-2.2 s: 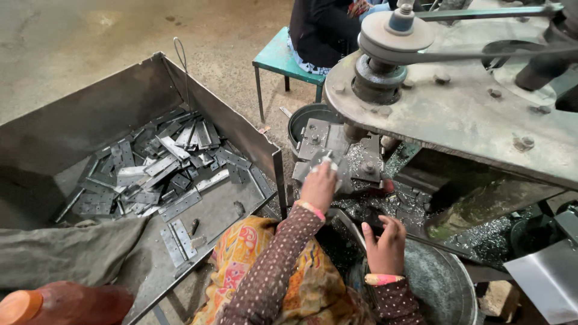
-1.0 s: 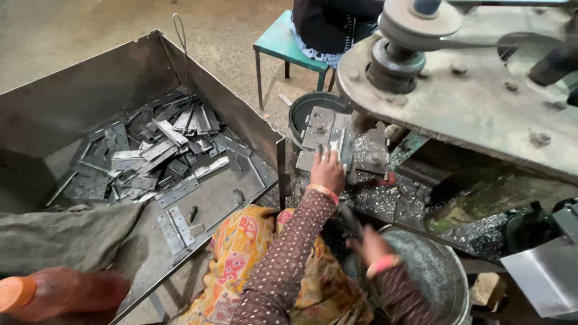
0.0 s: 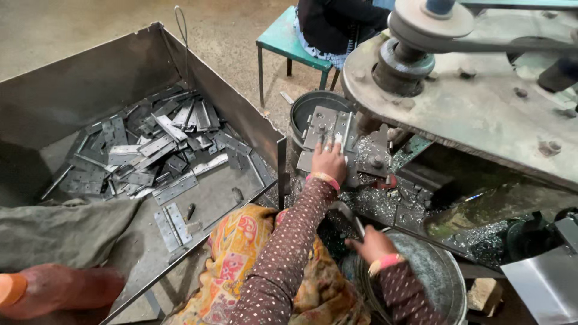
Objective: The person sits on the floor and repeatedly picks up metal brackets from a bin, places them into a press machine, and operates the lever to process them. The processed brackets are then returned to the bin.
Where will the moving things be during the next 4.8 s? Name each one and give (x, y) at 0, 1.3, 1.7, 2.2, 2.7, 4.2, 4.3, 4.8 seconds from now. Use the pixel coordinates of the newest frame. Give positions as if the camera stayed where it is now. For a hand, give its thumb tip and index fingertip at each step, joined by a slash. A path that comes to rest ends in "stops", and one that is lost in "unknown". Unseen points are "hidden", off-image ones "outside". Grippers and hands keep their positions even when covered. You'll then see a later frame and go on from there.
steel hinge bracket: hidden (173, 160) (292, 170) (340, 171) (341, 161) (342, 149) (342, 145) (342, 141)
bent metal press lever: (355, 223) (364, 216) (358, 224) (355, 222) (351, 241) (356, 215) (355, 216) (354, 220)
left hand: (341, 161)/(339, 153) (172, 165)/(164, 157) (276, 182)/(276, 168) (342, 193)/(334, 185) (338, 183)/(336, 177) (341, 173)/(334, 168) (341, 169)/(334, 163) (343, 167)/(340, 163)
right hand: (348, 242)/(366, 240) (371, 232)/(383, 227) (354, 235)/(369, 230) (348, 241)/(368, 232) (348, 256)/(362, 250) (349, 234)/(369, 228) (350, 236)/(368, 230) (348, 244)/(367, 237)

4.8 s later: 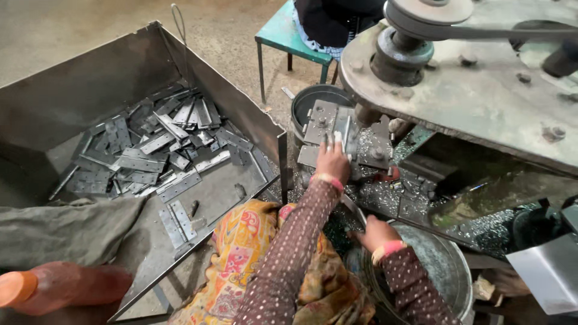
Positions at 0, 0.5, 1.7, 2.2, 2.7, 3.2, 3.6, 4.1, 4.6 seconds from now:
steel hinge bracket: (344, 135) (344, 127) (342, 138) (344, 168) (331, 155) (342, 151) (346, 143) (347, 139) (345, 132)
bent metal press lever: (357, 212) (359, 212) (362, 212) (362, 212) (362, 212) (352, 229) (359, 213) stops
left hand: (345, 160)/(342, 156) (346, 160)/(343, 155) (344, 166)/(339, 164) (352, 178)/(352, 169) (326, 168)/(316, 156) (341, 172)/(336, 166) (348, 163)/(340, 155) (347, 161)/(343, 155) (343, 163)/(341, 157)
right hand: (351, 237)/(370, 230) (352, 234)/(371, 228) (362, 209)/(384, 202) (373, 203)/(404, 193) (373, 205)/(399, 192) (351, 243)/(370, 227) stops

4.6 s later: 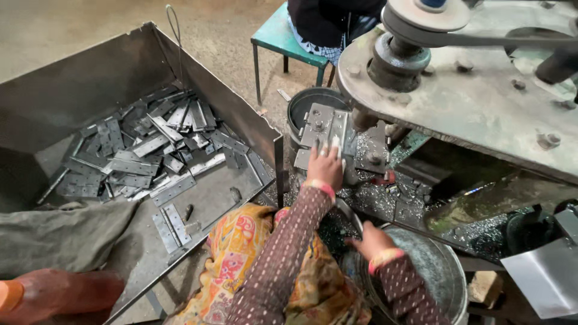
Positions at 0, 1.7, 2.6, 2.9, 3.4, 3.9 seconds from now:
steel hinge bracket: (340, 135) (339, 119) (339, 119) (339, 119) (339, 119) hidden
steel hinge bracket: hidden (174, 171) (337, 168) (337, 154) (338, 144) (339, 135)
bent metal press lever: (353, 218) (356, 213) (350, 219) (347, 235) (350, 227) (350, 222)
left hand: (338, 165)/(336, 159) (171, 183)/(162, 179) (340, 186)/(336, 177) (334, 178)/(332, 170) (338, 166)/(331, 156) (342, 160)/(337, 162)
right hand: (347, 243)/(365, 233) (365, 231)/(376, 220) (342, 241)/(363, 233) (345, 253)/(358, 246) (346, 245)/(363, 236) (354, 240)/(362, 240)

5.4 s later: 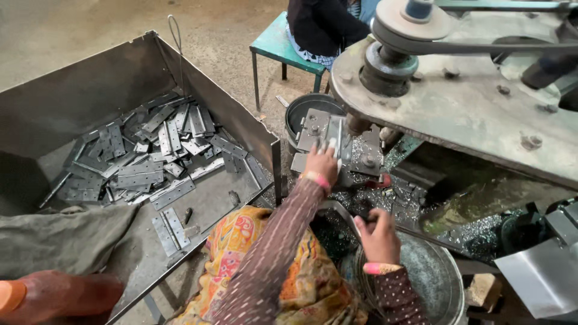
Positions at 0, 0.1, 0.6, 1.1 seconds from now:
steel hinge bracket: (337, 138) (335, 153) (342, 162) (310, 160)
left hand: (338, 162)/(334, 160) (331, 185)/(333, 181) (340, 178)/(338, 167) (326, 178)/(314, 174)
right hand: (358, 221)/(374, 218) (359, 214)/(381, 206) (365, 217)/(388, 210) (361, 219)/(382, 211)

